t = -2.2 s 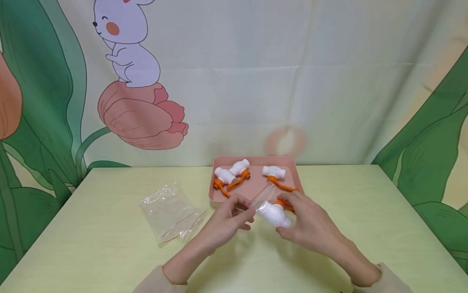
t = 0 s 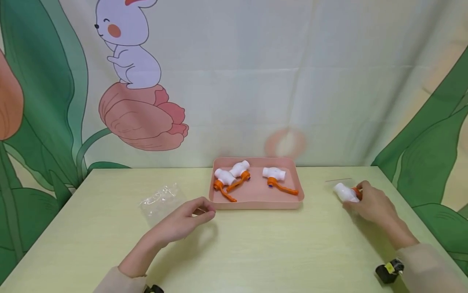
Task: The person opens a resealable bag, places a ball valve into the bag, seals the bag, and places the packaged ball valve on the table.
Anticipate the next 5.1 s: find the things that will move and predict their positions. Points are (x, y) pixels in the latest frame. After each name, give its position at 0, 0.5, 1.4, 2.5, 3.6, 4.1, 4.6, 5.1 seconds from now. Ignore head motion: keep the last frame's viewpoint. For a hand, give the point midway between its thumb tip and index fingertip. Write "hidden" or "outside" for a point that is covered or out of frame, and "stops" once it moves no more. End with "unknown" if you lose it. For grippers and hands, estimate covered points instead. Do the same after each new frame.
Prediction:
bagged white and orange ball valve: (348, 193) (356, 191) hidden (362, 195) stops
clear resealable bag: (168, 208) (168, 208) (179, 211) (190, 221) (197, 225) (208, 230) (225, 235) (238, 240)
left hand: (213, 206) (204, 201) (196, 213) (202, 220) (207, 221) (218, 220) (230, 226) (242, 230)
right hand: (332, 192) (339, 190) (315, 188) (306, 194) (296, 203) (285, 208) (272, 217) (257, 222)

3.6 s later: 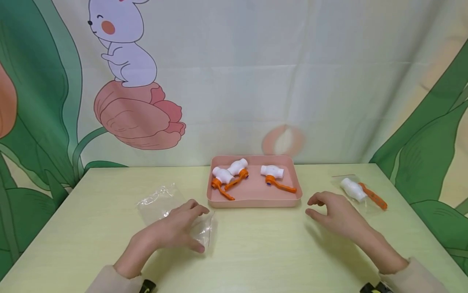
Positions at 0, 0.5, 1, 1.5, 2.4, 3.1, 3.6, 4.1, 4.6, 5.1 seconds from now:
clear resealable bag: (193, 225) (204, 228) (221, 235) (234, 240) (243, 243) (248, 238) (250, 234) (250, 232) stops
left hand: (205, 220) (216, 219) (228, 225) (240, 229) (246, 229) (241, 226) (239, 225) (239, 224) stops
right hand: (294, 201) (284, 206) (270, 216) (255, 221) (250, 223) (256, 216) (260, 211) (257, 218) (253, 219) (249, 220)

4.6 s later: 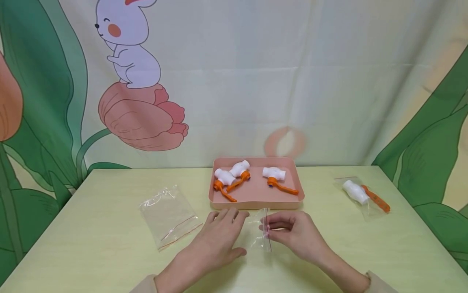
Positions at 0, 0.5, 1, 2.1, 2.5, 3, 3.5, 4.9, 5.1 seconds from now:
left hand: (241, 224) (242, 222) (240, 221) (233, 219) (236, 216) stops
right hand: (255, 219) (251, 221) (253, 220) (253, 219) (252, 220) (251, 218) (257, 218) (270, 184) (270, 180)

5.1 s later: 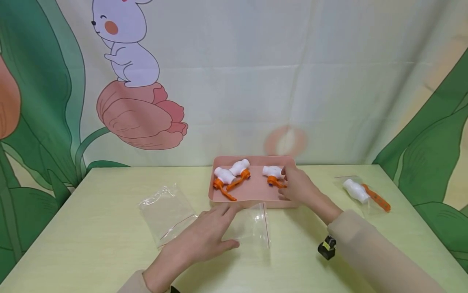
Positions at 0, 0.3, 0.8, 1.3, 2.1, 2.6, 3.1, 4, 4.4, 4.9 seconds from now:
clear resealable bag: (246, 225) (246, 225) (245, 226) (245, 227) (244, 226) (240, 223) (236, 220) (232, 214) stops
white ball valve with orange handle: (274, 175) (274, 175) (272, 176) (272, 177) (273, 177) (273, 175) (271, 179) (268, 203) (267, 205) (264, 208)
left hand: (237, 215) (237, 215) (237, 216) (236, 217) (236, 216) (232, 213) (227, 212) (222, 209) (223, 207) (226, 207)
right hand: (270, 179) (269, 175) (270, 177) (272, 185) (274, 185) (272, 185) (276, 189) (275, 208) (271, 207) (273, 211)

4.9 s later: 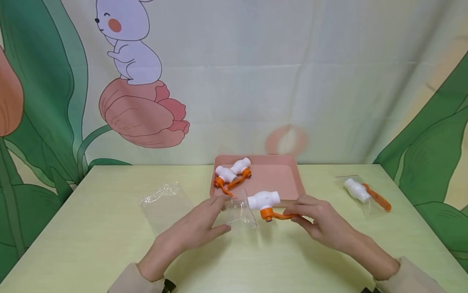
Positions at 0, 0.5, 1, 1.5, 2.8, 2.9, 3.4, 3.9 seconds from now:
clear resealable bag: (235, 212) (235, 212) (238, 216) (239, 218) stops
white ball valve with orange handle: (266, 205) (262, 208) (260, 210) (254, 214) (248, 220) (247, 220) (245, 220) (242, 219)
left hand: (227, 205) (234, 204) (237, 207) (239, 210) (245, 213) (245, 213) (245, 213) (241, 210)
right hand: (275, 210) (273, 214) (273, 215) (266, 218) (257, 224) (258, 224) (258, 220) (261, 218)

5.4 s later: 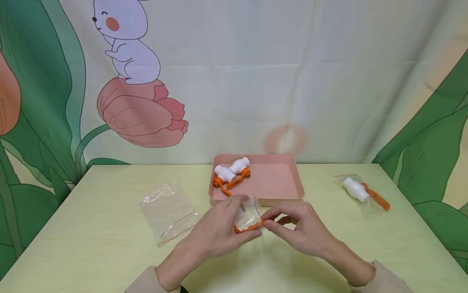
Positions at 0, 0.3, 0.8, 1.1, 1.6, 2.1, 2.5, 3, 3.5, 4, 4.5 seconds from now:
clear resealable bag: (244, 217) (244, 217) (245, 216) (245, 215) (246, 216) (248, 225) (251, 223) (255, 220) (255, 216) (256, 213) (261, 218)
white ball valve with orange handle: (241, 222) (242, 222) (245, 224) (246, 224) (246, 226) (243, 238) (249, 235) (254, 230) (253, 225) (253, 222) (260, 225)
left hand: (248, 206) (249, 206) (249, 207) (249, 206) (249, 204) (242, 192) (239, 191) (240, 191) (237, 191) stops
right hand: (255, 215) (254, 213) (253, 211) (253, 209) (253, 204) (259, 199) (260, 198) (264, 193) (265, 191) (266, 189) (269, 186)

